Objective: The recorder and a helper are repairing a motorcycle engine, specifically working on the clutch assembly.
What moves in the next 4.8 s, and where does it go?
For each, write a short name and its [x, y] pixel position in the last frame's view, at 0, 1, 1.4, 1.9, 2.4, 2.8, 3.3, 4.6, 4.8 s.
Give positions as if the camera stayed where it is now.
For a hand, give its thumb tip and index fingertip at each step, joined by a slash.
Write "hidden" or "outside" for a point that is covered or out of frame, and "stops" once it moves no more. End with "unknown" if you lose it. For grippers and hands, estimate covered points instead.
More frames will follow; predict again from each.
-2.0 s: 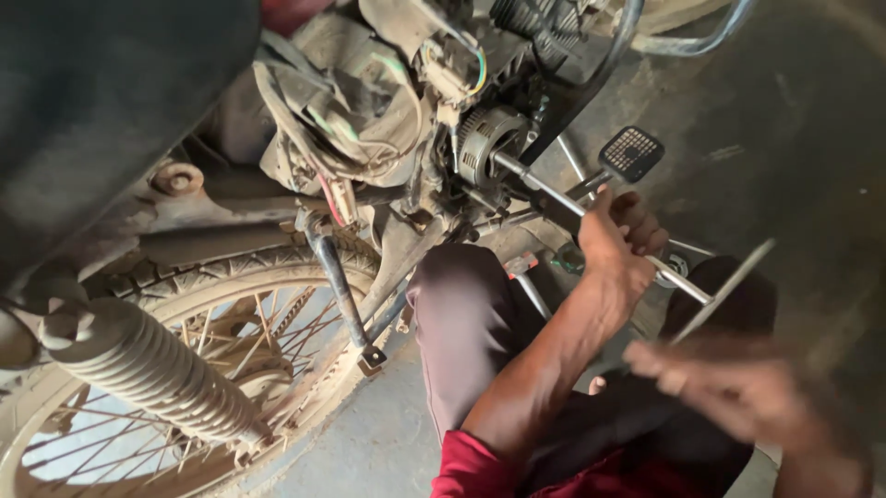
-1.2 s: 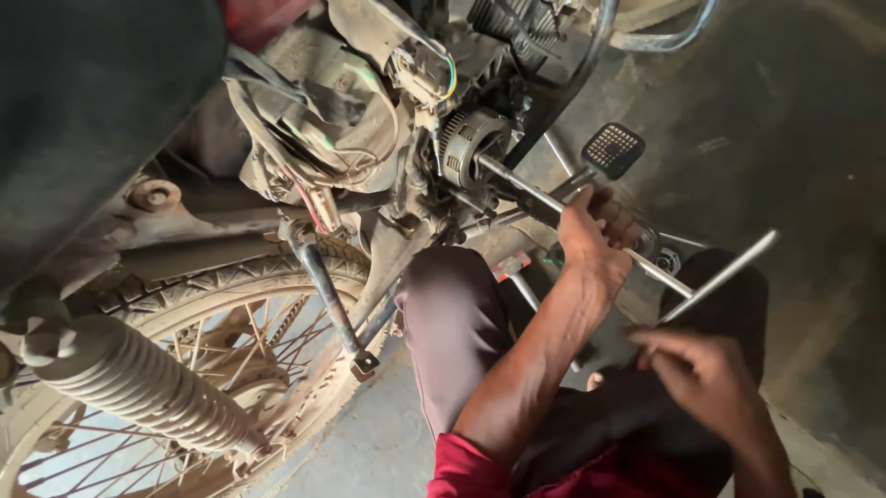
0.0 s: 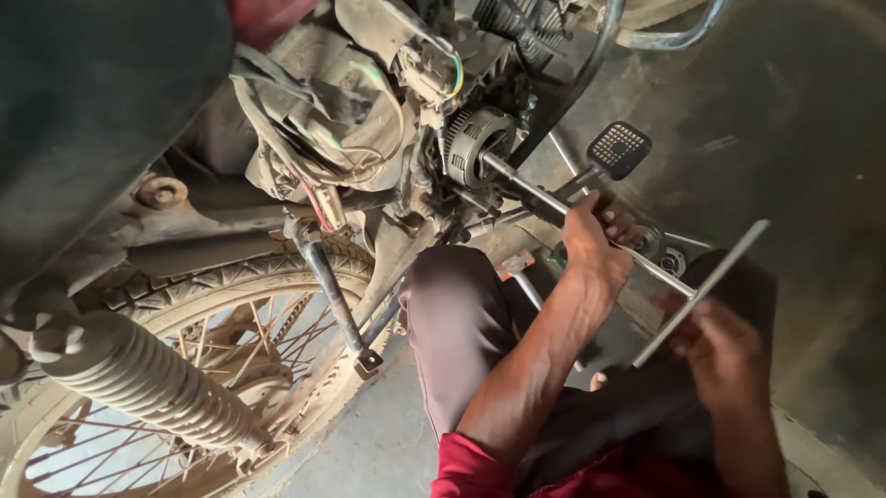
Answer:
left hand: [595, 190]/[607, 198] [612, 204]/[618, 215] [620, 207]/[628, 215] [627, 207]/[635, 214] [624, 203]/[631, 207] [622, 197]/[626, 207] [616, 199]/[621, 203] [630, 202]/[636, 209] [629, 206]/[638, 214]
right hand: [695, 309]/[676, 302] [724, 308]/[714, 298] [689, 319]/[684, 288] [676, 304]/[677, 276] [684, 297]/[662, 278] [710, 299]/[742, 269] [785, 307]/[796, 319] [720, 324]/[721, 307] [809, 316]/[810, 306]

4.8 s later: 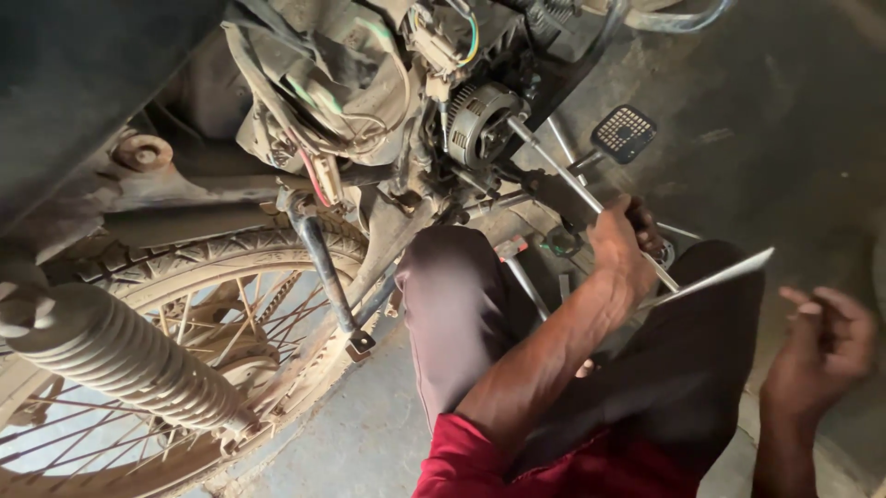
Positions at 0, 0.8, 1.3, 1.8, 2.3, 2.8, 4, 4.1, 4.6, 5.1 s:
steel T-handle socket wrench: [605, 213] [601, 241] [596, 238] [587, 237] [587, 235] [591, 232] [600, 238] stops
left hand: [629, 195]/[638, 204] [597, 220]/[624, 238] [592, 216]/[620, 233] [587, 217]/[612, 233] [590, 212]/[611, 226] [593, 208]/[615, 218] [598, 208]/[614, 217] [596, 207]/[609, 217] [595, 199]/[610, 209] [601, 199]/[612, 214]
right hand: [799, 313]/[801, 303] [681, 335]/[672, 285] [688, 297]/[669, 274] [677, 276]/[646, 272] [659, 301]/[655, 292] [708, 285]/[714, 268] [690, 329]/[694, 328] [783, 340]/[781, 328] [705, 304]/[682, 291] [882, 317]/[859, 299]

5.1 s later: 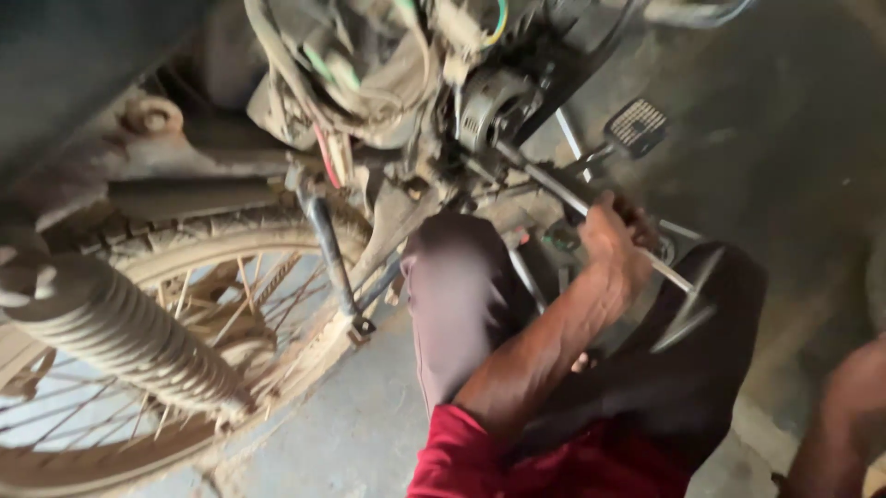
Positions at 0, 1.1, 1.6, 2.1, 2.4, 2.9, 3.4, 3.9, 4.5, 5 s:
steel T-handle socket wrench: [606, 225] [608, 223] [602, 218] [590, 214] [602, 218] [603, 218] [625, 219] [616, 201] [614, 196] [609, 202]
left hand: [610, 192]/[621, 208] [610, 194]/[616, 207] [612, 189]/[619, 199] [604, 195]/[611, 207] [613, 197]/[620, 208] [619, 202]/[639, 212] [642, 208]/[651, 217] [637, 196]/[652, 198] [640, 186]/[647, 195] [632, 187]/[636, 196]
right hand: [880, 324]/[859, 304] [859, 292]/[836, 288] [712, 301]/[686, 304] unknown

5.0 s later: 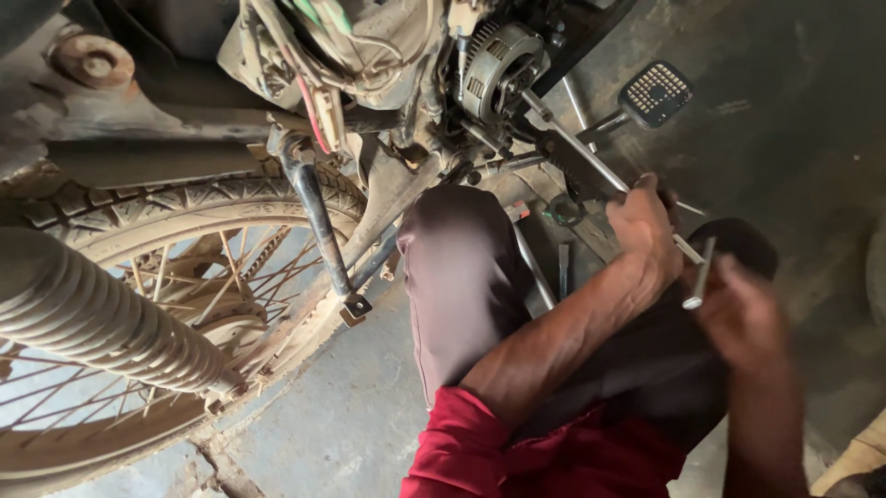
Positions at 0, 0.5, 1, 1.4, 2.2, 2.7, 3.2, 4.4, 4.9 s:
left hand: [650, 173]/[653, 183] [650, 172]/[658, 184] [641, 171]/[655, 178] [624, 170]/[638, 178] [616, 164]/[634, 176] [610, 155]/[631, 168] [615, 161]/[624, 170] [622, 146]/[633, 159] [624, 152]/[633, 157]
right hand: [725, 273]/[720, 257] [689, 327]/[678, 319] [666, 302]/[634, 290] [748, 255]/[736, 237] [745, 264]/[741, 247] [693, 297]/[680, 282] [830, 297]/[818, 288] [852, 308]/[855, 297] [695, 316]/[676, 310]

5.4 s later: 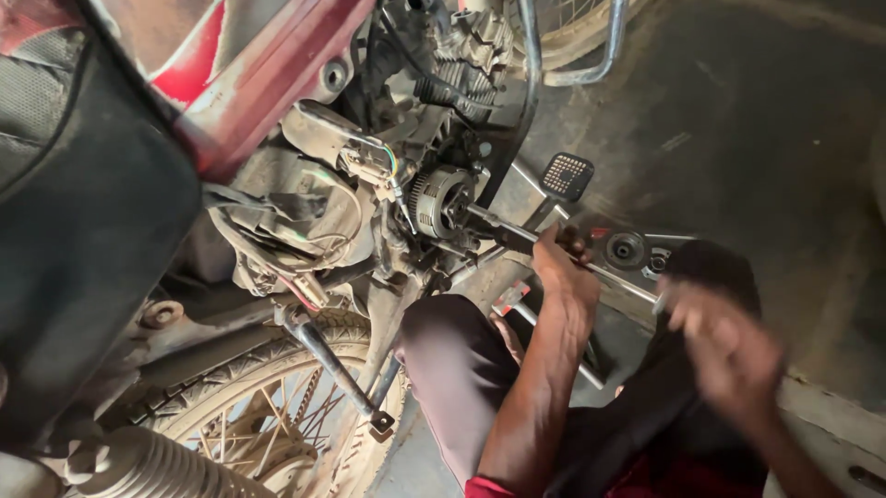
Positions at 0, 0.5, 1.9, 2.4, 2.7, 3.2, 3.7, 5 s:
steel T-handle socket wrench: [573, 257] [569, 269] [560, 269] stops
left hand: [553, 227]/[560, 229] [551, 235]/[557, 236] [560, 254]/[577, 261] [557, 250]/[570, 257] [560, 250]/[569, 261] [554, 246]/[561, 251] [563, 251]/[568, 253] [576, 253]/[580, 255]
right hand: [694, 316]/[673, 285] [751, 304]/[739, 297] [651, 313]/[636, 295] [650, 305]/[633, 295] [653, 305]/[626, 311] [673, 315]/[695, 267] [757, 295]/[752, 283] [686, 346]/[684, 321]

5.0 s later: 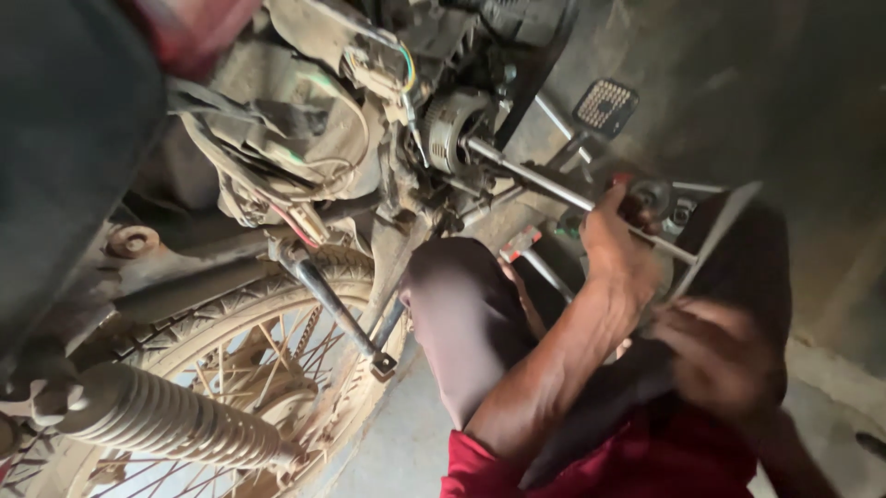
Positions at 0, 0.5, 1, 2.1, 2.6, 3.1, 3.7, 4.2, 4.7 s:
steel T-handle socket wrench: [594, 208] [590, 207] [632, 215] [607, 189] [602, 181] [598, 185] [606, 182] [603, 183] [594, 186]
left hand: [618, 185]/[622, 187] [623, 192]/[626, 193] [647, 196]/[660, 203] [625, 174]/[640, 182] [629, 165]/[633, 171] [633, 170]/[632, 178] [651, 173]/[657, 179] stops
right hand: [731, 297]/[732, 270] [755, 280]/[755, 270] [674, 309]/[683, 253] [715, 243]/[685, 243] [721, 252]/[761, 201] unknown

